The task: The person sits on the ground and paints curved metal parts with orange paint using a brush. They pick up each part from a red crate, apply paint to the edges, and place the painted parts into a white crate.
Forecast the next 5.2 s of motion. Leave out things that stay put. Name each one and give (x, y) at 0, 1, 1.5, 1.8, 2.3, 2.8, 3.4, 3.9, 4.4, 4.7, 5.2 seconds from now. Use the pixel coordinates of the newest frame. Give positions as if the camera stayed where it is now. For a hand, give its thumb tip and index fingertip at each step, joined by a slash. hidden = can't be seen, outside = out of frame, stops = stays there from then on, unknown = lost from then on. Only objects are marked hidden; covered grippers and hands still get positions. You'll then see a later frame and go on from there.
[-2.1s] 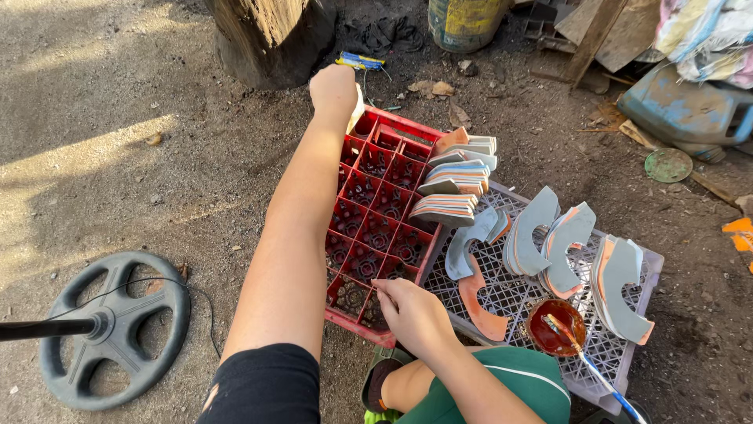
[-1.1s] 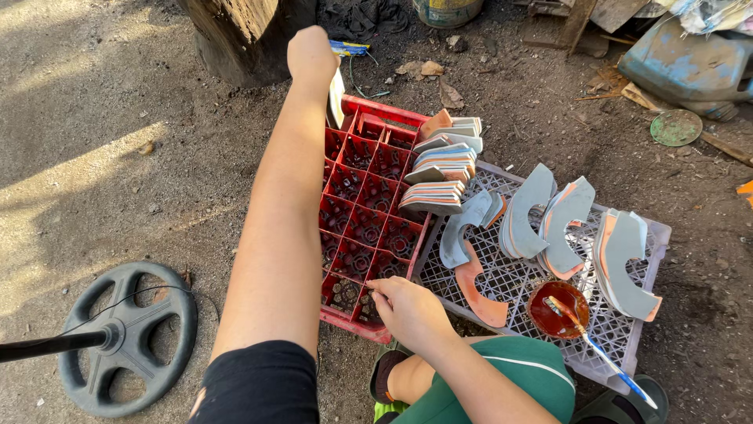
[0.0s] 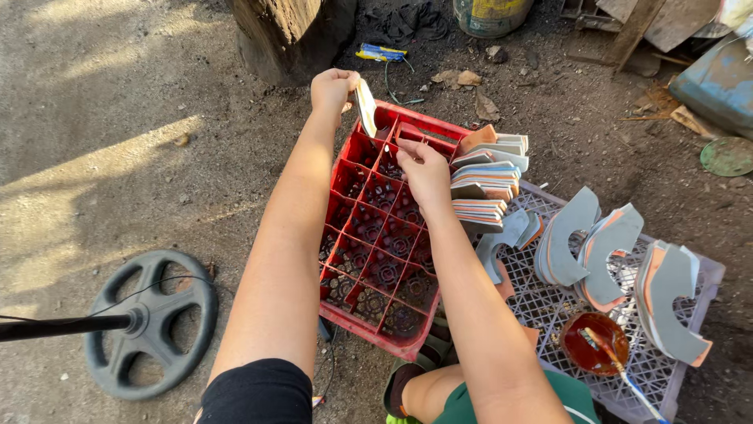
thin bunch of pale curved pieces: (366, 107) (365, 104) (382, 106) (388, 107) (376, 102) (371, 103) (373, 106) stops
left hand: (357, 75)/(357, 77) (348, 84)/(340, 62) (381, 100)/(387, 83) (384, 101)/(395, 85) (372, 85)/(375, 68) (367, 89)/(369, 77) (356, 84)/(359, 89) (304, 46)/(303, 45) (377, 298)/(374, 272) (450, 392)/(453, 367) (588, 369)/(559, 310)
right hand: (398, 152)/(398, 140) (422, 132)/(416, 122) (436, 125)/(429, 115) (435, 126)/(428, 117) (438, 126)/(430, 117) (438, 129)/(431, 120) (437, 131)/(430, 121) (452, 123)/(446, 111) (609, 218)/(625, 187) (723, 383)/(719, 364) (686, 400)/(696, 381)

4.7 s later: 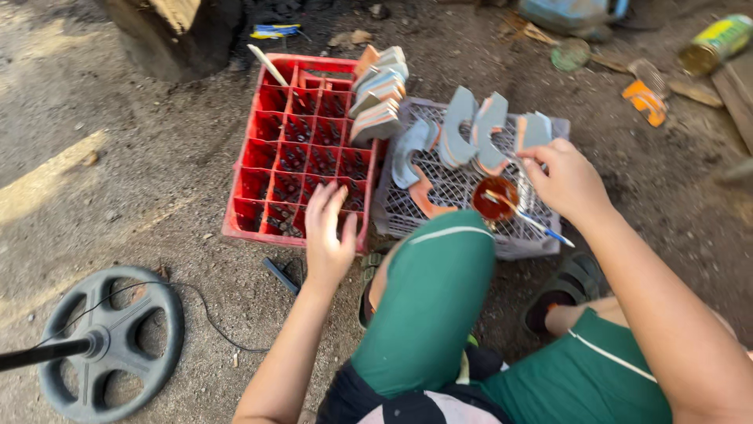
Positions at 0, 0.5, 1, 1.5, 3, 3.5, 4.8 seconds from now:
blue and white paintbrush: (528, 219) (528, 219) (528, 219) (528, 219) (528, 219) (528, 219) (498, 197)
small stack of gray curved pieces: (405, 148) (405, 148) (405, 148) (400, 126) (399, 110) (401, 105) (393, 112)
left hand: (355, 215)/(345, 188) (447, 184)/(430, 162) (411, 181)/(378, 169) (408, 154)/(377, 146) (394, 132)/(381, 126) (397, 124)/(379, 108) (428, 218)/(427, 220)
right hand: (524, 163)/(524, 157) (526, 196)/(530, 184) (531, 192)/(535, 180) (538, 187)/(543, 175) (510, 166)/(513, 158) (513, 168)/(516, 161) (501, 212)/(509, 204)

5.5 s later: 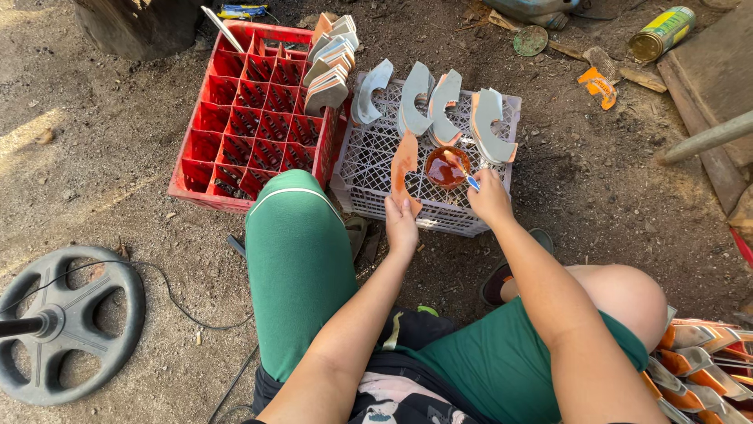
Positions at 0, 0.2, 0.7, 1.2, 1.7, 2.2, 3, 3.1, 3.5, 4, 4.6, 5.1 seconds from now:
orange curved piece: (401, 172) (402, 172) (407, 167) (428, 157) (431, 162) (433, 167) (437, 161) (438, 159) (443, 161) (440, 160) (435, 160) (443, 159)
blue and white paintbrush: (465, 172) (462, 172) (478, 167) (483, 160) (448, 182) (451, 179) (472, 159) (476, 159) (459, 177) (480, 168) (471, 164) (489, 162)
left hand: (406, 199)/(403, 198) (407, 198)/(404, 198) (409, 194)/(406, 194) (414, 175)/(417, 181) (414, 177)/(423, 182) (422, 181)/(423, 191) (428, 175)/(424, 184) (429, 175)/(430, 181) (433, 178)/(431, 183) (422, 179)/(429, 185) (413, 179)/(421, 184) (424, 175)/(428, 181)
right hand: (473, 189)/(478, 180) (470, 190)/(473, 179) (480, 185)/(485, 174) (480, 186)/(486, 167) (455, 193)/(456, 176) (461, 191)/(460, 175) (487, 174)/(480, 155) (486, 177)/(478, 160) (478, 184)/(476, 172) (481, 184)/(481, 173) (482, 177)/(479, 163) (486, 178)/(485, 164)

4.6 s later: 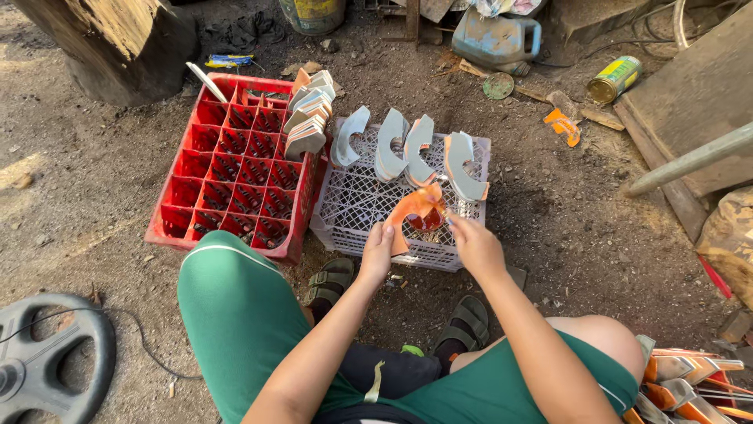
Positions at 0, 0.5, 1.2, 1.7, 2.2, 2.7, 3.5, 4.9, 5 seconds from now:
orange curved piece: (409, 206) (417, 206) (408, 186) (411, 187) (419, 183) (413, 168) (421, 185) (405, 181) (408, 181)
blue and white paintbrush: (444, 211) (461, 210) (437, 203) (451, 200) (448, 199) (454, 186) (429, 205) (462, 197) (445, 208)
left hand: (389, 226)/(397, 230) (399, 222)/(403, 227) (386, 203)/(392, 208) (390, 200)/(389, 213) (396, 196)/(398, 207) (385, 184)/(390, 197) (398, 196)/(398, 210) (382, 214)/(383, 192) (383, 214)/(385, 193)
right hand: (455, 224)/(451, 210) (459, 225)/(457, 212) (451, 214)/(451, 202) (461, 212)/(459, 198) (446, 213)/(444, 198) (456, 216)/(452, 202) (448, 225)/(441, 205) (471, 218)/(469, 212) (460, 223)/(462, 213)

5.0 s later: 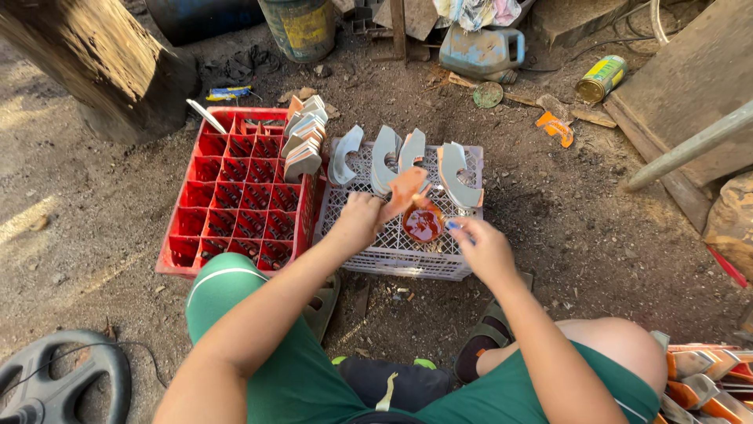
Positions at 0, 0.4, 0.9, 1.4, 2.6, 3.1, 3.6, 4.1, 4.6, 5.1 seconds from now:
orange curved piece: (401, 192) (416, 194) (411, 190) (414, 196) (414, 200) (418, 197) (414, 200) (410, 195) (406, 185) (407, 197)
blue and white paintbrush: (440, 216) (429, 225) (464, 203) (442, 214) (437, 216) (459, 195) (472, 190) (438, 221) (476, 191) (462, 213)
left hand: (380, 227)/(380, 206) (390, 228)/(395, 203) (379, 225)/(389, 201) (383, 228)/(390, 206) (392, 232)/(396, 207) (390, 228)/(395, 204) (390, 232)/(393, 207) (394, 225)/(383, 191) (402, 221)/(383, 195) (406, 214)/(414, 204)
right hand: (456, 229)/(457, 219) (446, 229)/(447, 219) (470, 223)/(467, 223) (452, 229)/(453, 221) (454, 224)/(456, 215) (460, 216)/(460, 212) (481, 206)/(485, 200) (447, 228)/(448, 220) (475, 209)/(469, 207) (438, 224)/(439, 224)

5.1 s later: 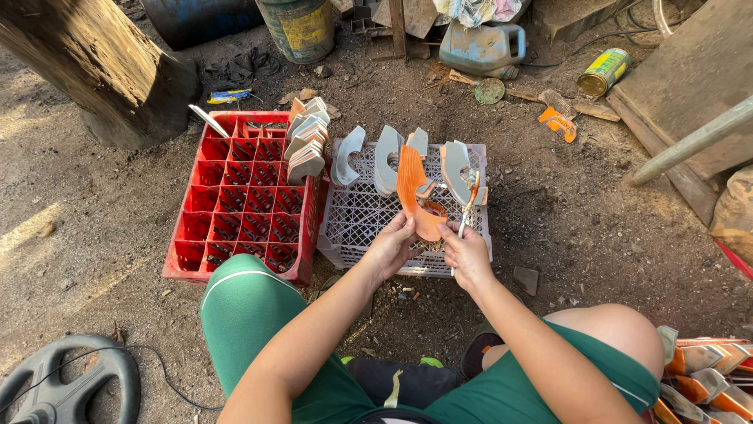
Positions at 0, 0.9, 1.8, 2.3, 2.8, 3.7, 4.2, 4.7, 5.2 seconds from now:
orange curved piece: (412, 200) (440, 227) (412, 201) (421, 203) (420, 201) (424, 213) (424, 220) (413, 209) (420, 214)
blue and white paintbrush: (467, 216) (468, 185) (451, 217) (437, 229) (462, 222) (459, 207) (452, 220) (432, 234) (460, 229)
left hand: (411, 218)/(419, 207) (402, 225)/(408, 216) (390, 232)/(387, 215) (396, 237)/(397, 214) (394, 232)/(398, 205) (393, 240)/(399, 219) (389, 239)/(398, 222) (385, 237)/(387, 220) (383, 239)/(393, 215)
right hand: (443, 227)/(444, 227) (460, 211)/(458, 213) (462, 229)/(465, 228) (451, 237)/(453, 236) (471, 228)/(475, 228) (465, 224)/(468, 223) (462, 226)/(466, 222) (447, 244)/(449, 243) (469, 232)/(469, 238)

